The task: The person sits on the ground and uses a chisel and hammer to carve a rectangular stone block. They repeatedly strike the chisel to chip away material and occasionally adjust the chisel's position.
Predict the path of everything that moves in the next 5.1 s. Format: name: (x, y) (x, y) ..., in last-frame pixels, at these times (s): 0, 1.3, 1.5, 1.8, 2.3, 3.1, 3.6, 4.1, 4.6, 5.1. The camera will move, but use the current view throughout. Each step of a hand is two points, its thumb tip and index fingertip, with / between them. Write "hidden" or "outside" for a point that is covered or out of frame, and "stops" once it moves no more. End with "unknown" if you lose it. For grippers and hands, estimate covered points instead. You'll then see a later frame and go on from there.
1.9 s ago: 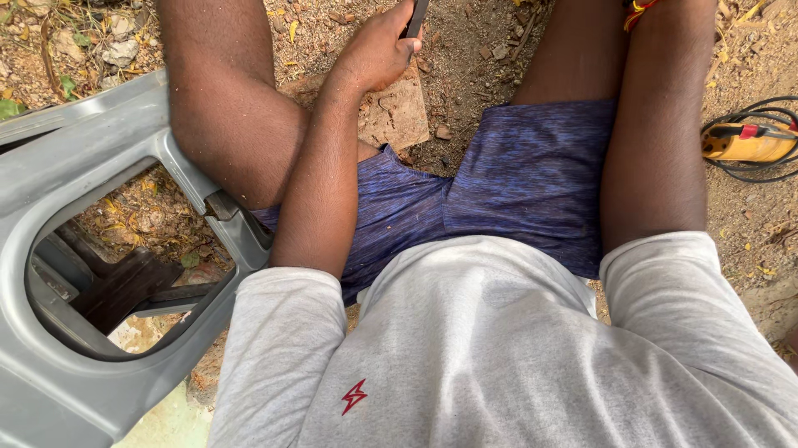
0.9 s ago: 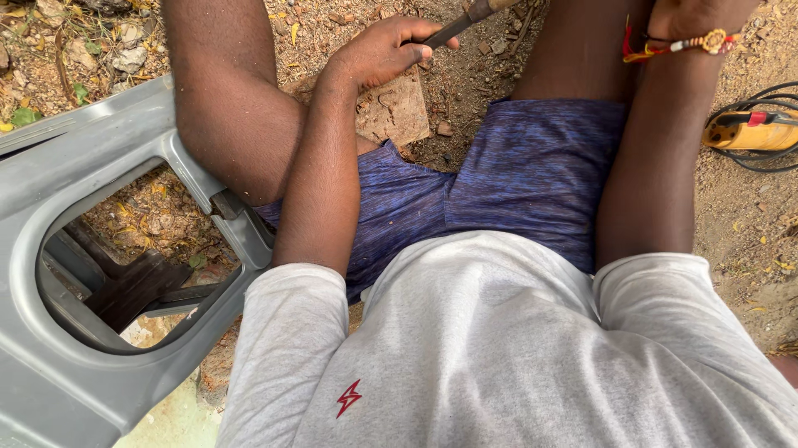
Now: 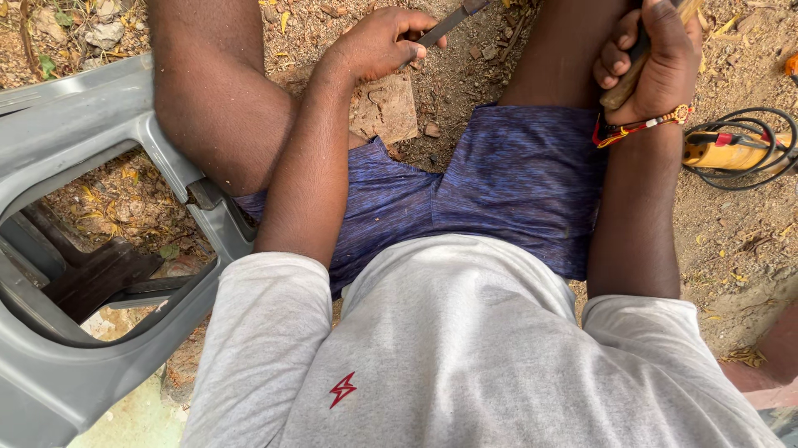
wooden-handled metal chisel: (466, 10) (460, 4) (453, 8) (474, 10) (468, 13) (479, 20) (490, 25) (489, 32) (506, 32) (510, 48)
wooden mallet: (661, 37) outside outside (677, 19) (613, 31) (652, 33) (656, 17) (622, 25) outside outside
left hand: (430, 49)/(442, 39) (414, 57)/(424, 55) (415, 59)/(426, 55) (422, 57)/(432, 52) (421, 60)/(434, 54) (426, 61)/(438, 57) (425, 67)/(441, 61) (425, 64)/(440, 62) (519, 53)/(517, 1) (530, 57)/(524, 35)
right hand: (656, 5)/(654, 23) (615, 35)/outside (596, 46)/outside (625, 34)/(697, 5) (590, 52)/(640, 8) (608, 41)/outside (608, 60)/(674, 22) (598, 76)/(638, 39) (623, 40)/(641, 16) (673, 22)/(691, 12)

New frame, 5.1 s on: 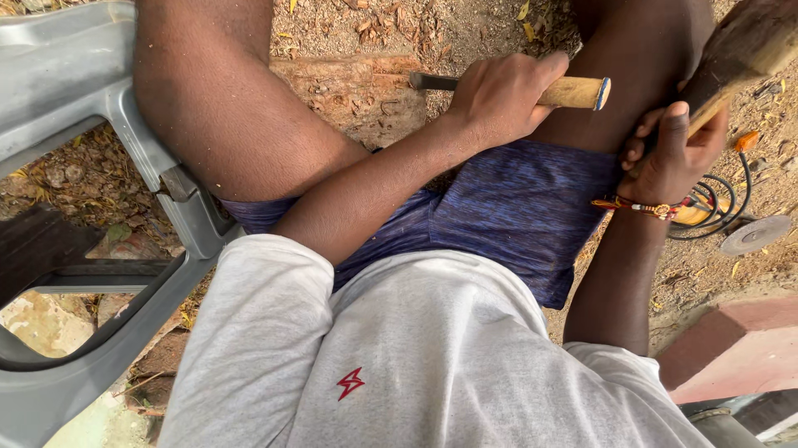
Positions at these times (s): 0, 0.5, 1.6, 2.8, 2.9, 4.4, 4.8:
wooden-handled metal chisel: (530, 90) (537, 86) (480, 39) (514, 105) (512, 123) (517, 104) (518, 98)
wooden mallet: (729, 65) (739, 92) (635, 138) (658, 112) (665, 102) (679, 162) (671, 110)
left hand: (546, 103)/(547, 82) (542, 95)/(551, 69) (508, 57)/(489, 31) (538, 114)/(536, 96) (542, 134)/(542, 112) (537, 109)/(551, 82) (529, 100)/(544, 77)
right hand: (683, 105)/(696, 98) (625, 153)/(659, 146) (616, 112)/(619, 111) (639, 143)/(612, 147) (647, 143)/(615, 145) (622, 140)/(643, 146) (596, 127)/(648, 112)

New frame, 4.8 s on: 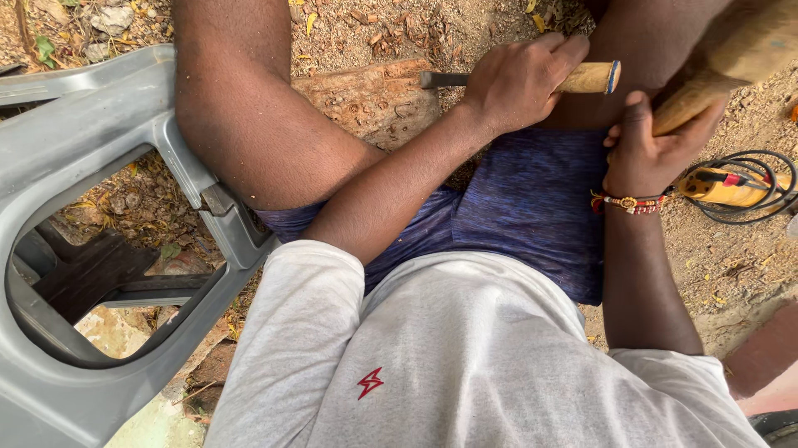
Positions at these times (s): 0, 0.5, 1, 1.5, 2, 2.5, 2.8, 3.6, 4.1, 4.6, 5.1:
wooden-handled metal chisel: (549, 78) (547, 75) (413, 70) (546, 83) (548, 77) (546, 80) (541, 80) (530, 73) (547, 67) (544, 58) (545, 54)
wooden mallet: (726, 68) (680, 65) (534, 52) (731, 39) (736, 70) (738, 113) (665, 66) (720, 57) (676, 110) (657, 103) (690, 75)
left hand: (562, 80)/(575, 53) (557, 78)/(576, 45) (513, 66)/(509, 49) (564, 81)/(572, 63) (561, 81)/(573, 62) (559, 74)/(577, 55) (554, 79)/(573, 53) (555, 70)/(559, 48) (558, 76)/(572, 25) (551, 66)/(572, 15) (549, 64)/(565, 9)
right hand: (638, 99)/(699, 75) (619, 106)/(702, 84) (565, 117)/(601, 81) (695, 59)/(686, 65) (680, 73)/(717, 63) (655, 107)/(733, 98) (598, 129)/(666, 97) (641, 94)/(670, 76) (627, 107)/(681, 85) (621, 85)/(629, 96) (626, 76)/(685, 48)

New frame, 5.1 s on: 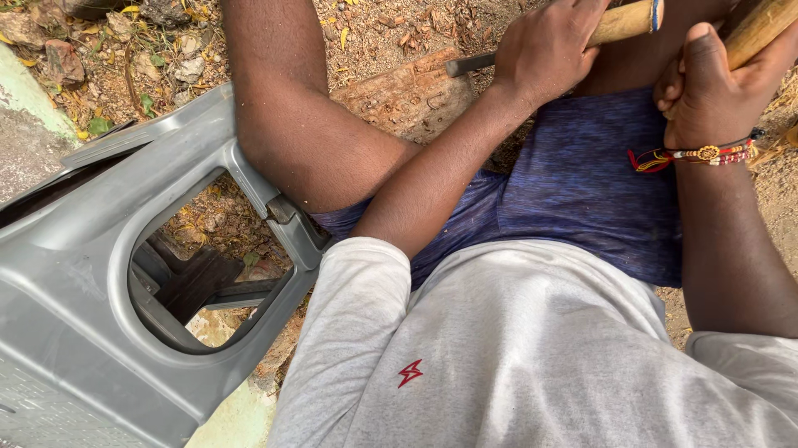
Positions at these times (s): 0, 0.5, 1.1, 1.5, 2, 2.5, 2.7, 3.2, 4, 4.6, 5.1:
wooden-handled metal chisel: (586, 35) (584, 28) (574, 31) (489, 6) (562, 44) (551, 39) (546, 44) (544, 35) (535, 31) (539, 27) (537, 34)
wooden mallet: (761, 27) (713, 28) (706, 21) (711, 14) (761, 5) (744, 3) (655, 13) outside (656, 8) (657, 2) outside
left hand: (592, 44)/outside (590, 43)/outside (585, 34)/outside outside/(507, 16) (577, 46)/(576, 16) (566, 37)/(563, 9) (571, 41)/(561, 9) (558, 37)/(551, 1) (561, 31)/outside (555, 29)/outside (557, 37)/outside
right hand: (680, 43)/outside (650, 56)/(738, 8) (652, 58)/(685, 16) (667, 52)/(684, 38) (675, 56)/(757, 6) (656, 61)/(752, 12) (622, 80)/(678, 40) (621, 62)/(678, 24) (616, 74)/(665, 35) (619, 75)/(675, 33) (620, 75)/(677, 28)

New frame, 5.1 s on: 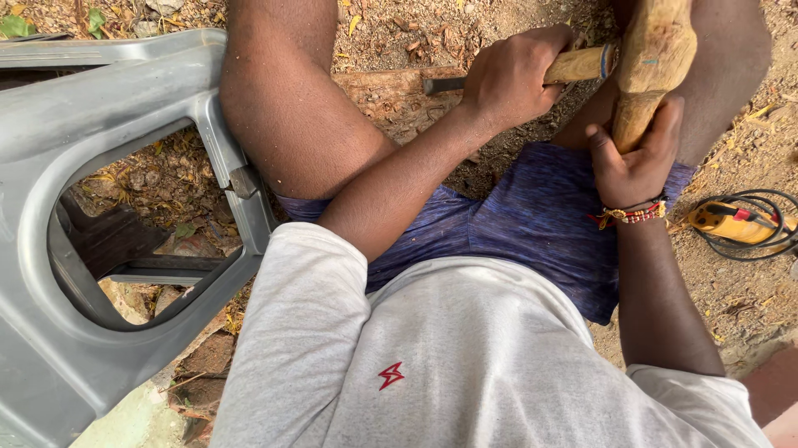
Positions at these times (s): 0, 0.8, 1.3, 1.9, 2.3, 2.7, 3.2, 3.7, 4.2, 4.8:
wooden-handled metal chisel: (542, 72) (533, 77) (408, 15) (399, 10) (404, 60) (413, 113) (370, 22) (411, 95) (335, 64) (363, 29)
wooden mallet: (652, 68) (644, 58) (610, 58) (642, 57) outside (483, 70) (648, 28) outside (614, 31) (604, 50)
left hand: (558, 80)/(568, 42) (543, 79)/(555, 53) outside/(427, 40) outside/(410, 21) (452, 43)/(448, 46) (458, 93)/(450, 89) outside (456, 78)/(448, 77) (342, 20)/(345, 34) (377, 5)/(375, 8)
right hand: (603, 130)/(660, 101) (598, 130)/(648, 110) (575, 112)/(619, 95) (583, 98)/(630, 89) (767, 119)/outside (576, 86)/(613, 74) (590, 84)/(602, 78) outside (578, 97)/(609, 85) (582, 86)/(590, 104)

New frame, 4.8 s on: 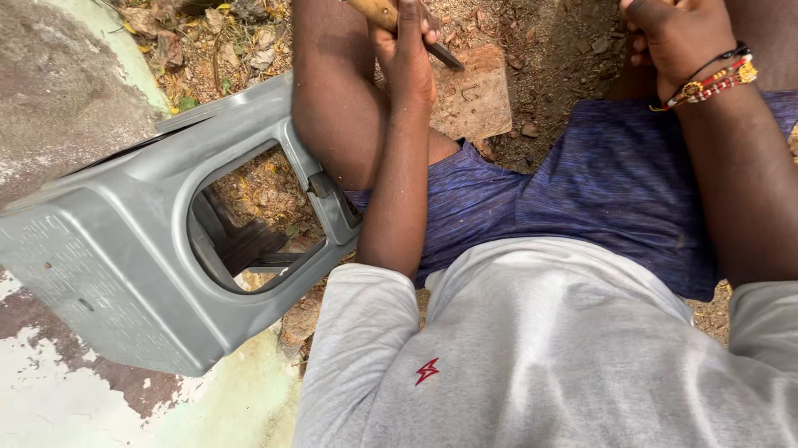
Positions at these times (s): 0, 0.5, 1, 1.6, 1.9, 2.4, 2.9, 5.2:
wooden-handled metal chisel: (401, 25) (428, 25) outside outside outside hidden hidden outside
left hand: (408, 2)/(409, 6) outside/(433, 20) outside outside outside outside outside/(496, 6) outside
right hand: (624, 10)/(638, 24) outside (620, 2)/outside (605, 13)/outside (602, 13)/outside stops

